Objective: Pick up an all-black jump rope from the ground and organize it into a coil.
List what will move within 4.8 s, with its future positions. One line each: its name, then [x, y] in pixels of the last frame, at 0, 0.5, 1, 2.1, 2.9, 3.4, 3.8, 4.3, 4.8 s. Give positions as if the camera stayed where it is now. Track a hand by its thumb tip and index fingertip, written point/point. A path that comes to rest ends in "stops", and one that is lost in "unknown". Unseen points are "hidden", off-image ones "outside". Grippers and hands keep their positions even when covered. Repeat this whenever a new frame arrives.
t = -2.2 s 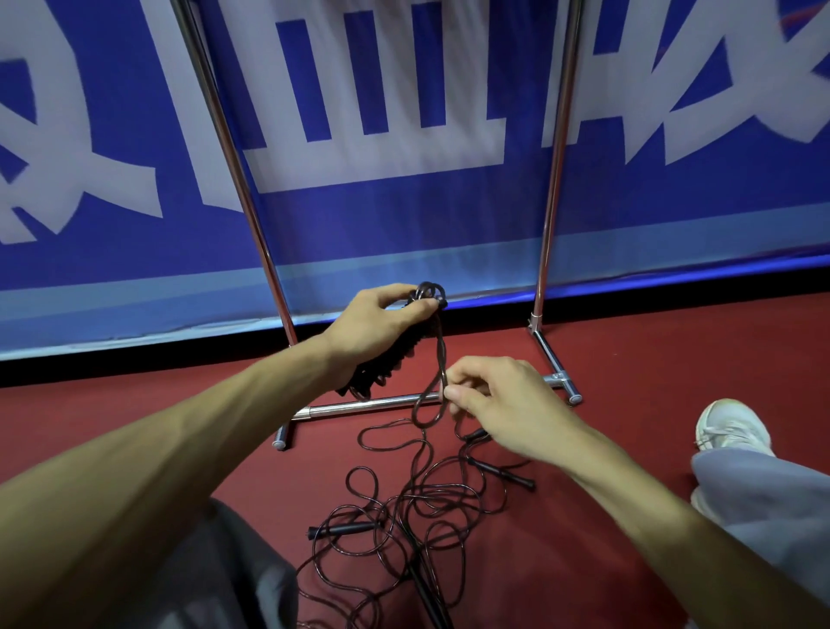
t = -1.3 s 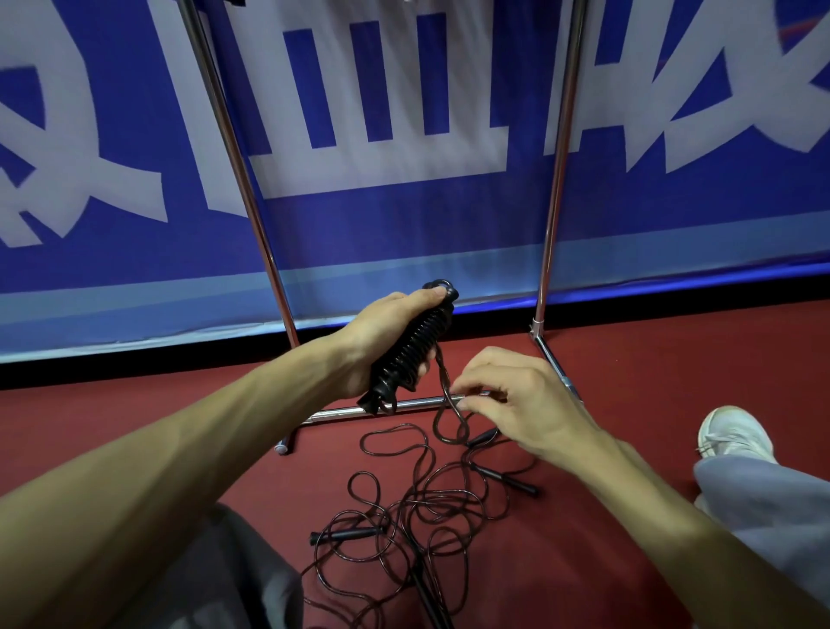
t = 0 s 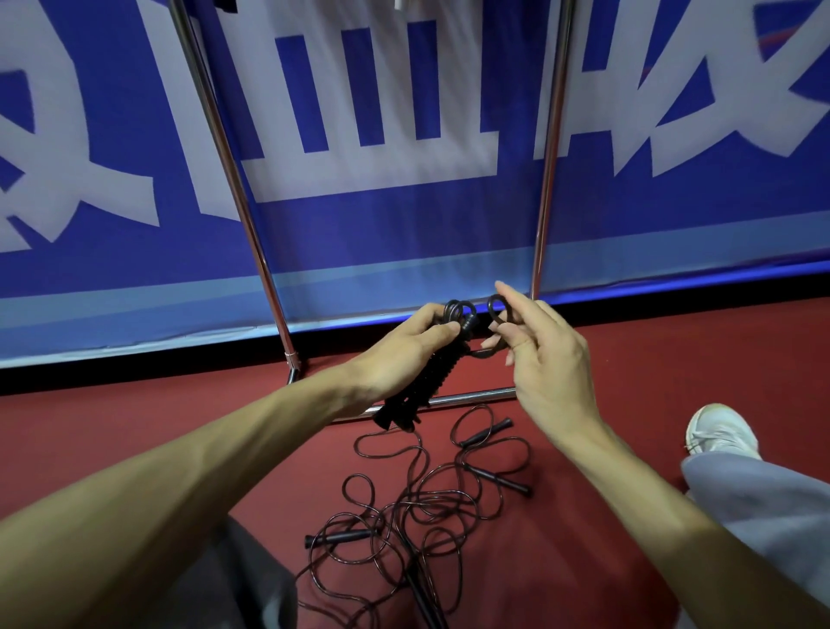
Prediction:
coiled black jump rope: [425, 376] [438, 377] [448, 389] [426, 382] [373, 396] [356, 323] [217, 90] outside outside
left hand: [454, 321]/[464, 327] [464, 337]/[478, 323] [476, 343]/[501, 327] [460, 352]/[450, 327] [405, 388]/[408, 363] [365, 299]/[388, 258] outside outside outside
right hand: [505, 323]/[497, 283] [491, 324]/[493, 301] [494, 333]/[499, 333] [459, 360]/[477, 321] [440, 332]/[435, 337] [354, 189]/[368, 210] outside outside outside

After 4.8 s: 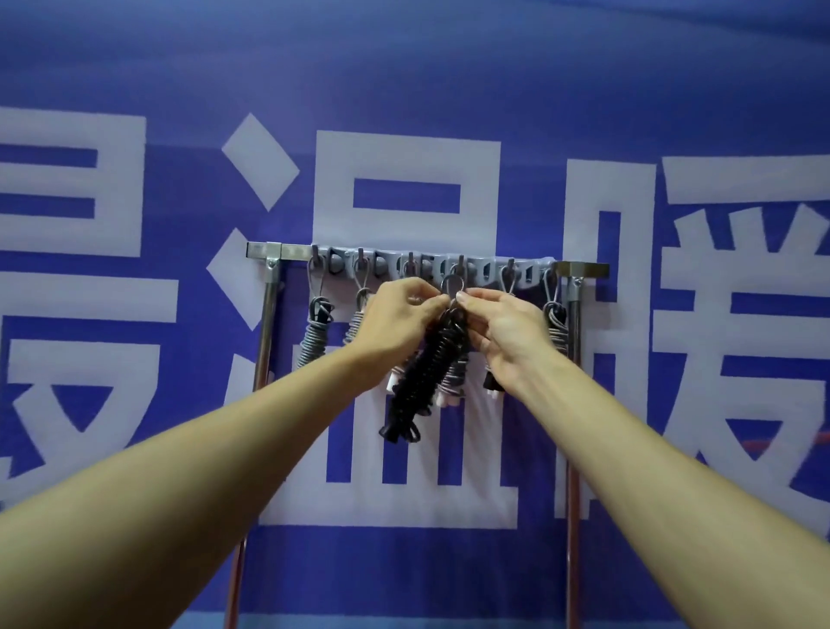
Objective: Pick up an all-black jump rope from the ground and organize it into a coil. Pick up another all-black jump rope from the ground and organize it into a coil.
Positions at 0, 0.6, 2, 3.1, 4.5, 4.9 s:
coiled black jump rope: [429, 366] [448, 302] hidden hidden hidden hidden
left hand: [449, 293]/[449, 303] [458, 256]/[456, 267] outside outside outside outside
right hand: [453, 299]/[461, 293] [462, 261]/[471, 263] outside outside outside outside

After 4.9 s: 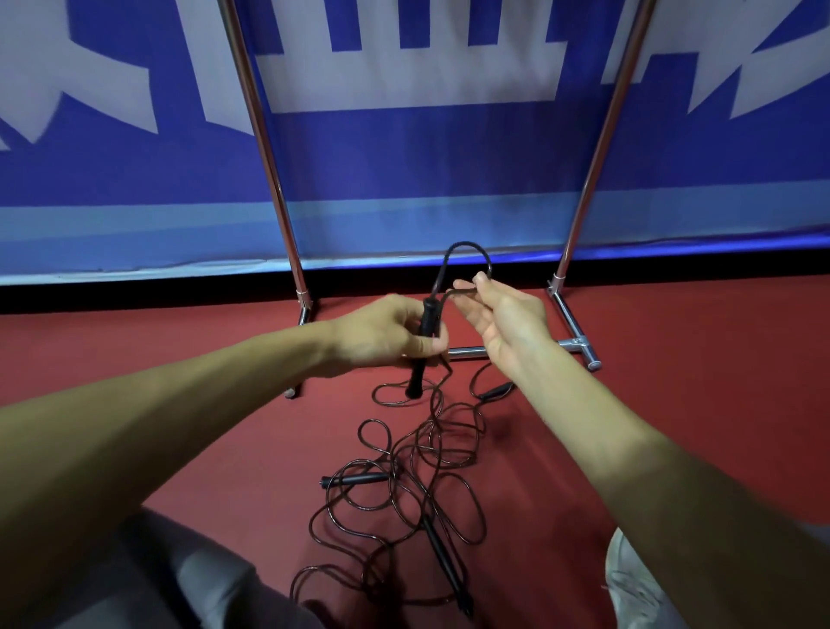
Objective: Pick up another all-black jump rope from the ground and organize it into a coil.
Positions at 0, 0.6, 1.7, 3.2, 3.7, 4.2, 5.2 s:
black jump rope: [429, 357] [429, 295] [421, 287] [394, 290] [389, 342] [431, 305] [420, 282]
left hand: [443, 343]/[444, 348] [389, 224]/[397, 223] [376, 192]/[375, 199] [330, 204]/[337, 207] [401, 332]/[407, 335] [429, 245]/[439, 247] [406, 240]/[414, 245]
right hand: [476, 278]/[468, 280] [424, 339]/[419, 338] [437, 357]/[425, 353] [420, 352]/[405, 356] [462, 266]/[459, 244] [449, 239]/[437, 237] [458, 210]/[456, 229]

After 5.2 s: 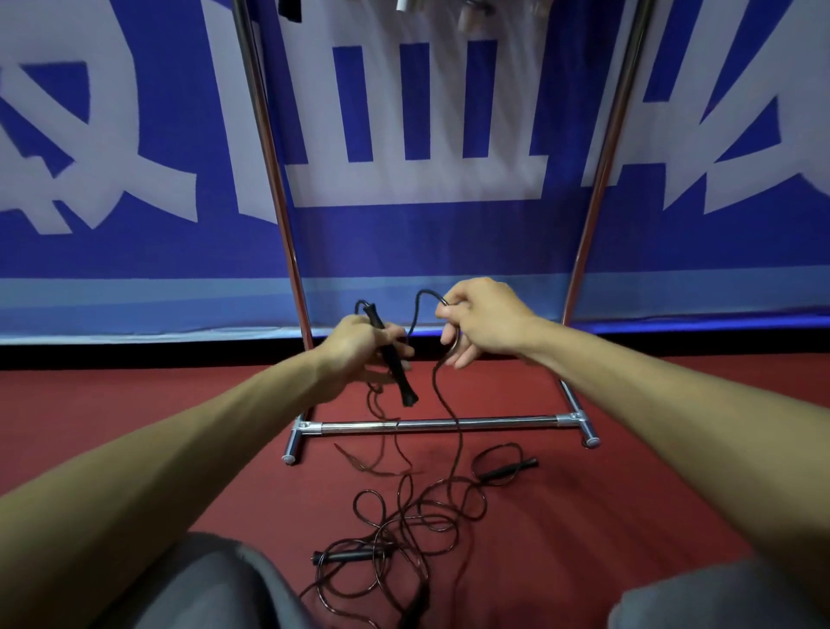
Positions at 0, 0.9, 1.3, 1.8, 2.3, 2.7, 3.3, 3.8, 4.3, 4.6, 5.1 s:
black jump rope: [402, 376] [443, 398] [411, 345] [391, 333] [371, 382] [427, 414] [412, 353] [363, 382] [420, 415] [420, 401] [399, 346]
left hand: [397, 331]/[405, 334] [452, 363]/[453, 371] [405, 282]/[407, 294] [380, 260]/[386, 274] [353, 316]/[360, 327] [447, 409]/[455, 412] [388, 284]/[391, 291] [387, 342]/[393, 321] [434, 407]/[451, 405] [442, 366]/[447, 366] [351, 271]/[362, 268]
right hand: [442, 308]/[441, 323] [482, 267]/[460, 290] [465, 366]/[420, 354] [372, 401]/[381, 365] [436, 370]/[439, 380] [492, 265]/[483, 276] [436, 417]/[407, 404] [445, 347]/[428, 360] [517, 274]/[495, 272] [506, 287]/[491, 308] [437, 386]/[430, 385]

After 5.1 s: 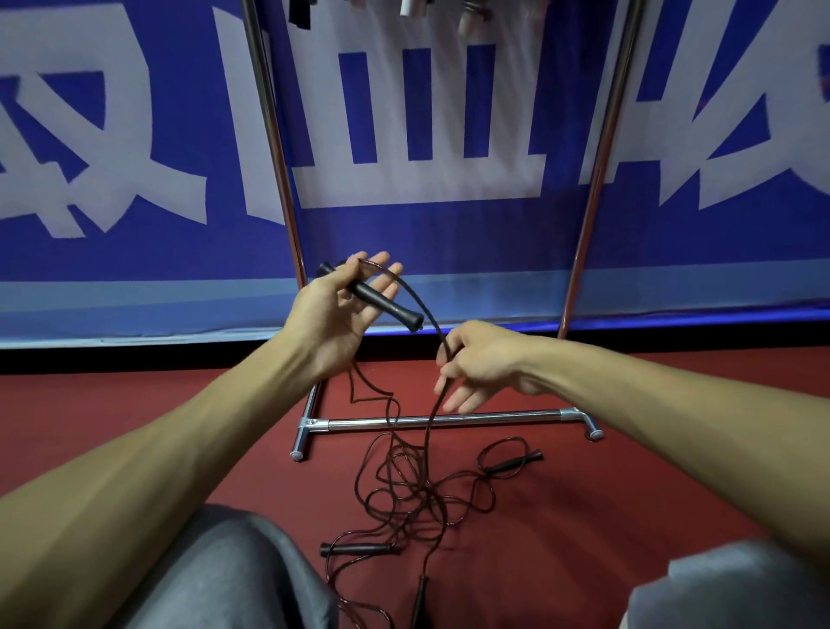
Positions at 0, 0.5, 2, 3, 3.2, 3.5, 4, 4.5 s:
black jump rope: [409, 331] [428, 409] [458, 399] [428, 359] [448, 350] [445, 331] [455, 313] [413, 265]
left hand: [363, 259]/[373, 256] [446, 399]/[460, 398] [460, 372]/[484, 364] [431, 336]/[416, 338] [436, 331]/[422, 334] [437, 332]/[424, 334] [464, 345]/[442, 351] [418, 272]/[414, 293]
right hand: [445, 369]/[439, 368] [488, 265]/[481, 260] [498, 248]/[497, 246] [447, 288]/[465, 313] [438, 296]/[464, 347] [434, 300]/[482, 339] [479, 256]/[501, 292] [426, 313]/[447, 349]

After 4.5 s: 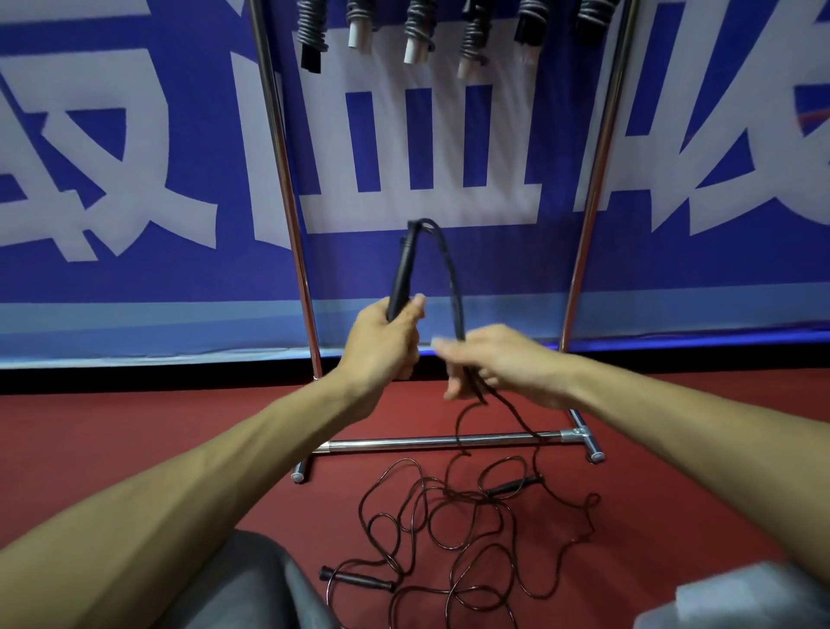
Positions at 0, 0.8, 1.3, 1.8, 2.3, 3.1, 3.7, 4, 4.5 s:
black jump rope: [415, 292] [396, 312] [467, 381] [470, 343] [408, 349] [476, 343] [413, 351] [459, 406] [449, 330]
left hand: [420, 298]/[416, 319] [399, 316]/[384, 332] [458, 381]/[427, 385] [427, 323]/[442, 332] [434, 374]/[415, 364] [464, 384]/[465, 373] [408, 355]/[391, 373] [443, 370]/[437, 427] [436, 352]/[442, 355]
right hand: [428, 337]/[448, 372] [458, 402]/[464, 407] [464, 344]/[480, 341] [481, 345]/[486, 363] [444, 402]/[452, 408] [486, 333]/[491, 350] [442, 388]/[456, 394] [451, 348]/[454, 351] [471, 350]/[470, 366]

